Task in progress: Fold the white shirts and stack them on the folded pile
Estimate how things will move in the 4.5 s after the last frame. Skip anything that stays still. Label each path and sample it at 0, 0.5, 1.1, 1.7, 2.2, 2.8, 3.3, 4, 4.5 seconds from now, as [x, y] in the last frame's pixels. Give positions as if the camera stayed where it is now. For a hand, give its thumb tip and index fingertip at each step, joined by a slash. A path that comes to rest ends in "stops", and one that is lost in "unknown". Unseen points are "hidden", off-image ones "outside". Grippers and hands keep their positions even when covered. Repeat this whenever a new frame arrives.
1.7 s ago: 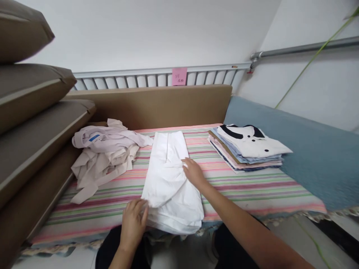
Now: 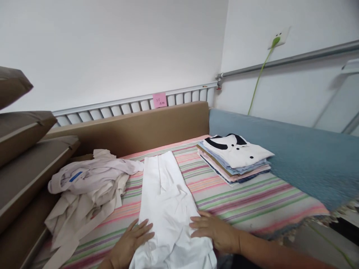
white collared shirt: [168, 211] [192, 266] [179, 240] [170, 207] [168, 204] [168, 206] stops
left hand: [146, 248]/[157, 235] outside outside/[136, 256] [147, 192]/[151, 196] [150, 218]/[149, 223] [144, 235]/[140, 230] [174, 232]/[178, 217] [175, 235]/[178, 218] [166, 250]/[176, 231]
right hand: [204, 246]/[191, 239] outside [219, 228]/[210, 230] [176, 176]/[177, 180] [186, 194]/[185, 189] [196, 205]/[194, 195] [181, 220]/[179, 204] [198, 222]/[194, 208] [214, 248]/[205, 229]

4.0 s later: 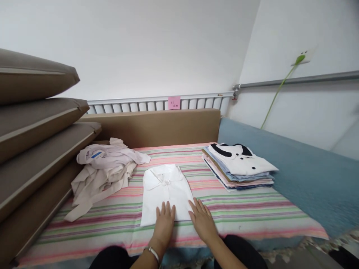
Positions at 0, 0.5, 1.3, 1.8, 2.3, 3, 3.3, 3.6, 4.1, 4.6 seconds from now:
white collared shirt: [166, 194] [166, 194] [165, 210] [165, 207] [166, 209] [161, 206] [161, 206] [163, 206] [162, 207] [160, 205]
left hand: [168, 218]/[174, 206] [160, 225]/[170, 214] [176, 231]/[184, 217] [177, 229]/[183, 216] [182, 238]/[182, 215] [139, 186]/[141, 187] [140, 185]/[140, 181] [142, 183]/[146, 182] [141, 180]/[143, 185] [141, 182]/[142, 185]
right hand: [190, 212]/[189, 201] [201, 234]/[196, 219] [184, 184]/[185, 180] [185, 182]/[185, 178] [186, 179]/[185, 174] [148, 182]/[149, 183] [147, 184]/[148, 182] [149, 188]/[150, 186] [150, 190]/[151, 187] [148, 183]/[149, 183]

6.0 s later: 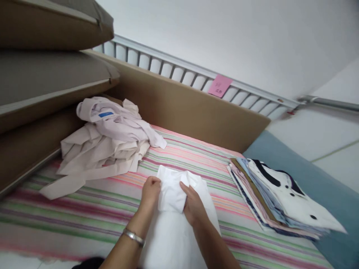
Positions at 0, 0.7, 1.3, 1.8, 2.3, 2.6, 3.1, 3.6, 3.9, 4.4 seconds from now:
white collared shirt: [179, 221] [184, 216] [184, 213] [189, 216] [189, 215] [188, 216] [192, 217] [190, 219] [185, 221] [185, 222]
left hand: [158, 182]/[159, 180] [168, 171]/[166, 165] [163, 169]/[165, 163] [176, 174]/[174, 167] [177, 173]/[178, 168] [179, 173]/[176, 174] [185, 176]/[188, 176] [189, 187]/[185, 191] [184, 194]/[182, 185] [180, 196]/[179, 189]
right hand: [179, 182]/[174, 177] [196, 176]/[198, 170] [205, 174]/[203, 175] [218, 180]/[216, 181] [218, 180]/[216, 181] [217, 181]/[214, 181] [206, 185]/[206, 173] [211, 186]/[207, 187] [208, 201]/[204, 191] [210, 209]/[209, 205]

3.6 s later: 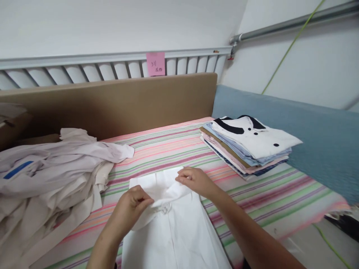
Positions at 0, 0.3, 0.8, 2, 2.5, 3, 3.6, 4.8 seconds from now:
white collared shirt: [171, 227] [171, 228] [171, 230] [169, 228] [171, 233] [167, 234] [159, 231] [168, 224]
left hand: [152, 198]/[151, 204] [154, 205]/[153, 194] [152, 210]/[152, 200] [161, 192]/[166, 191] [146, 190]/[150, 190] [139, 189]/[143, 189] [126, 190]/[134, 190] [152, 202]/[149, 188]
right hand: [177, 179]/[176, 180] [181, 196]/[178, 185] [185, 205]/[184, 199] [171, 186]/[167, 179] [170, 186]/[166, 188] [151, 191]/[146, 186] [133, 189]/[135, 191] [160, 160]/[158, 157]

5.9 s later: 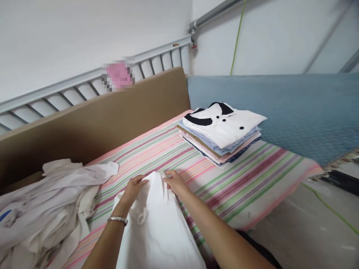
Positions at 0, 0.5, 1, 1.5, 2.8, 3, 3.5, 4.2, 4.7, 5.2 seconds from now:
left hand: [149, 180]/[148, 181] [152, 177]/[154, 178] [156, 174]/[156, 177] [156, 176]/[157, 179] [160, 176]/[158, 187] [159, 178]/[157, 182] [143, 200]/[140, 188] [140, 215]/[132, 202] [142, 240]/[129, 226] [149, 234]/[133, 222]
right hand: [165, 179]/[165, 173] [166, 179]/[163, 172] [168, 182]/[165, 176] [164, 173]/[162, 170] [164, 180]/[163, 174] [168, 178]/[166, 172] [154, 186]/[149, 177] [152, 193]/[152, 181] [126, 210]/[121, 198] [123, 203]/[122, 194]

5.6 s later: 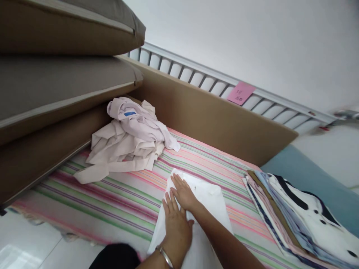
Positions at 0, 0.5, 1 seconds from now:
left hand: [193, 219]/[181, 197] [166, 218]/[159, 202] [165, 240]/[160, 242]
right hand: [172, 188]/[171, 177] [246, 246]/[243, 235] outside

